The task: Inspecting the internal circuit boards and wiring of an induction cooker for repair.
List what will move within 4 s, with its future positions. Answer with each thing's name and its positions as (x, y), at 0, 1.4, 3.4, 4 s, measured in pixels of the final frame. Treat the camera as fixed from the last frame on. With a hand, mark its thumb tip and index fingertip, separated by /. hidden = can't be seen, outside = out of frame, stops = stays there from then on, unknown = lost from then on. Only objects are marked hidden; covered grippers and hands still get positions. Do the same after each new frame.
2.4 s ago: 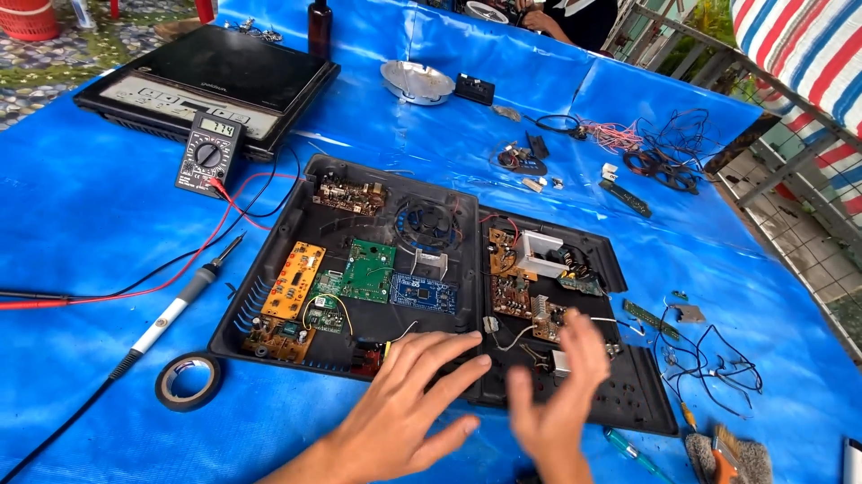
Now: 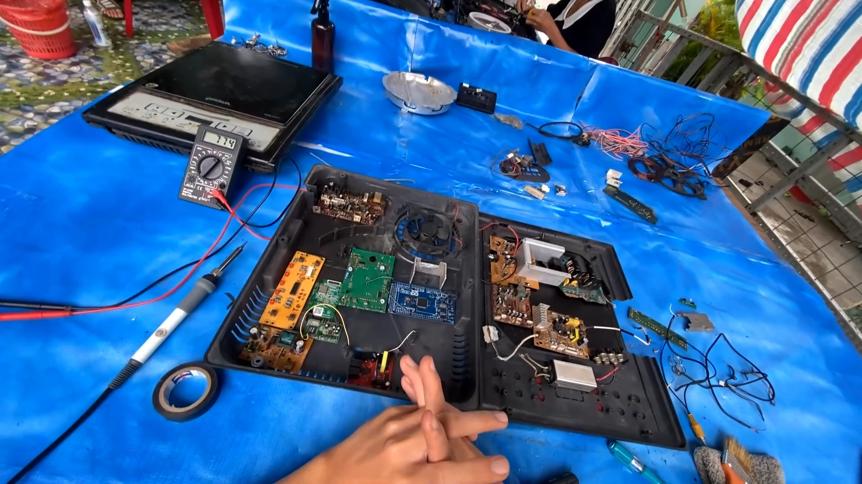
left hand: (466, 479)/(502, 462) (457, 472)/(494, 456) (425, 410)/(408, 374) (481, 405)/(478, 367)
right hand: (460, 431)/(486, 436) (437, 418)/(462, 430) (439, 405)/(466, 425) (392, 358)/(417, 361)

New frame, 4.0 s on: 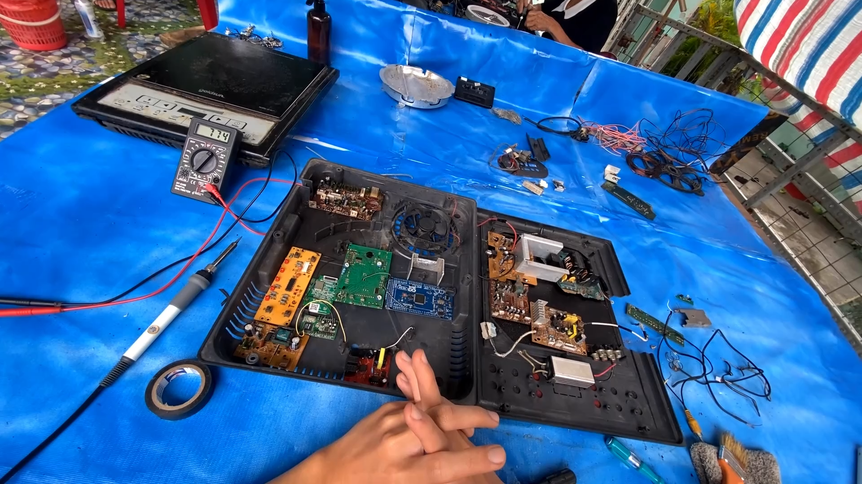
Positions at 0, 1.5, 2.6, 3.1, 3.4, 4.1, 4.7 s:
left hand: (484, 407)/(481, 369) (358, 346)/(411, 297) (386, 361)/(407, 304) stops
right hand: (394, 361)/(419, 363) (451, 378)/(443, 350) stops

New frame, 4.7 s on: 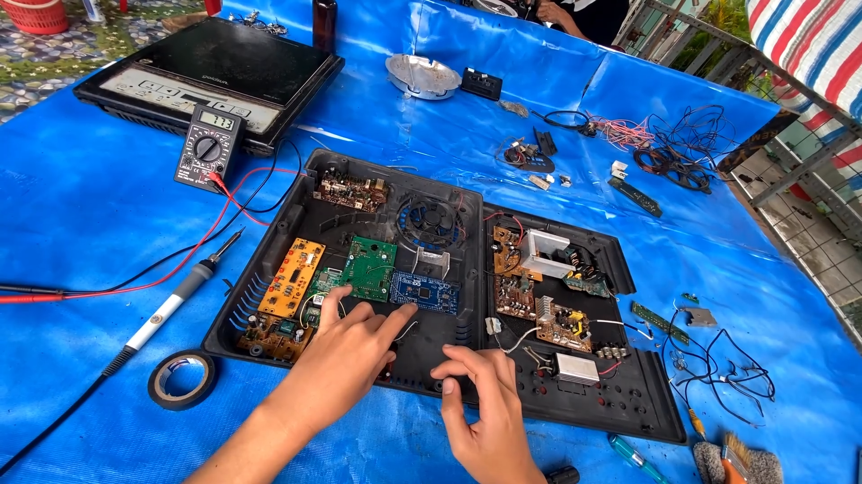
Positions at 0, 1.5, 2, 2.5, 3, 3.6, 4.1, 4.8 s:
left hand: (387, 359)/(412, 306) (387, 356)/(412, 305) (385, 358)/(410, 304) (384, 356)/(410, 305) (383, 356)/(409, 304) (382, 354)/(409, 303) (510, 383)/(528, 356) (412, 361)/(437, 321)

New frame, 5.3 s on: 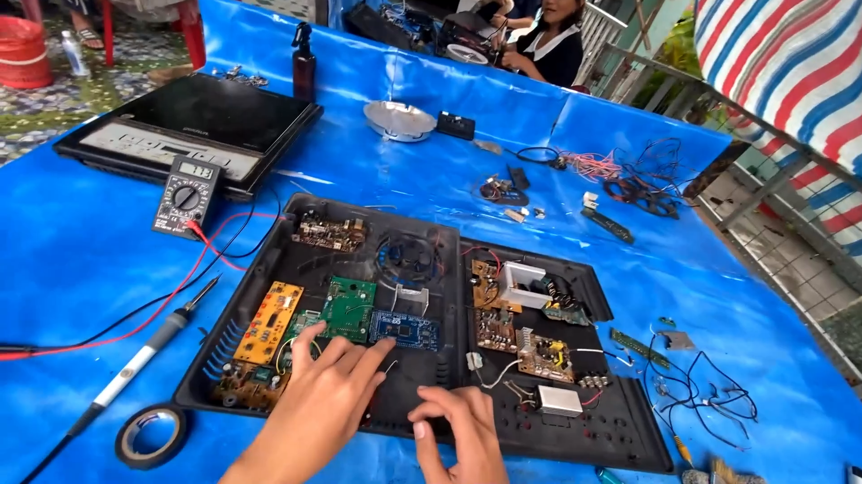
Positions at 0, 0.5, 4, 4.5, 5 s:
left hand: (381, 381)/(390, 341) (383, 377)/(393, 350) (382, 373)/(399, 331) (377, 367)/(391, 324) (364, 359)/(383, 313)

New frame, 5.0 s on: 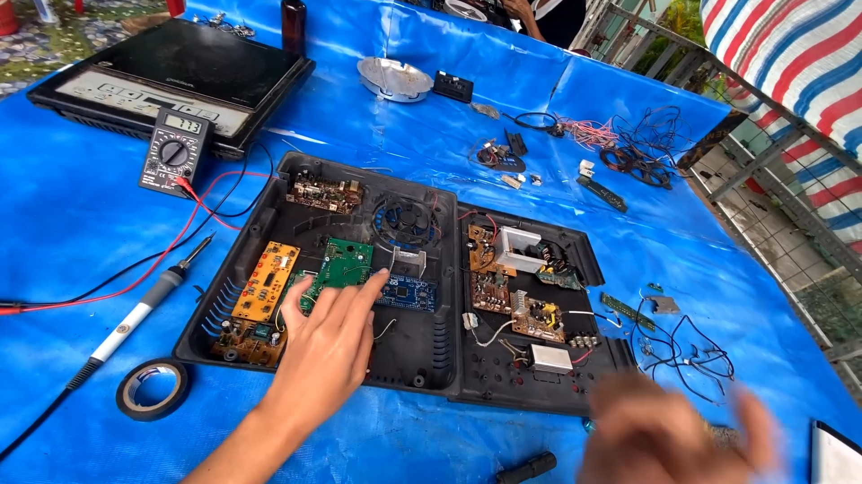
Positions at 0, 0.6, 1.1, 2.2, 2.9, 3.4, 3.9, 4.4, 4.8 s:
left hand: (365, 318)/(384, 273) (303, 278)/(310, 245) (302, 265)/(303, 258) (344, 292)/(351, 263) (384, 333)/(400, 299) stops
right hand: (603, 409)/(680, 353) (411, 370)/(430, 311) (401, 392)/(421, 317) (405, 411)/(423, 328) (400, 419)/(409, 344) (399, 407)/(402, 354) (402, 393)/(400, 359) (403, 395)/(405, 350) (393, 399)/(396, 346)

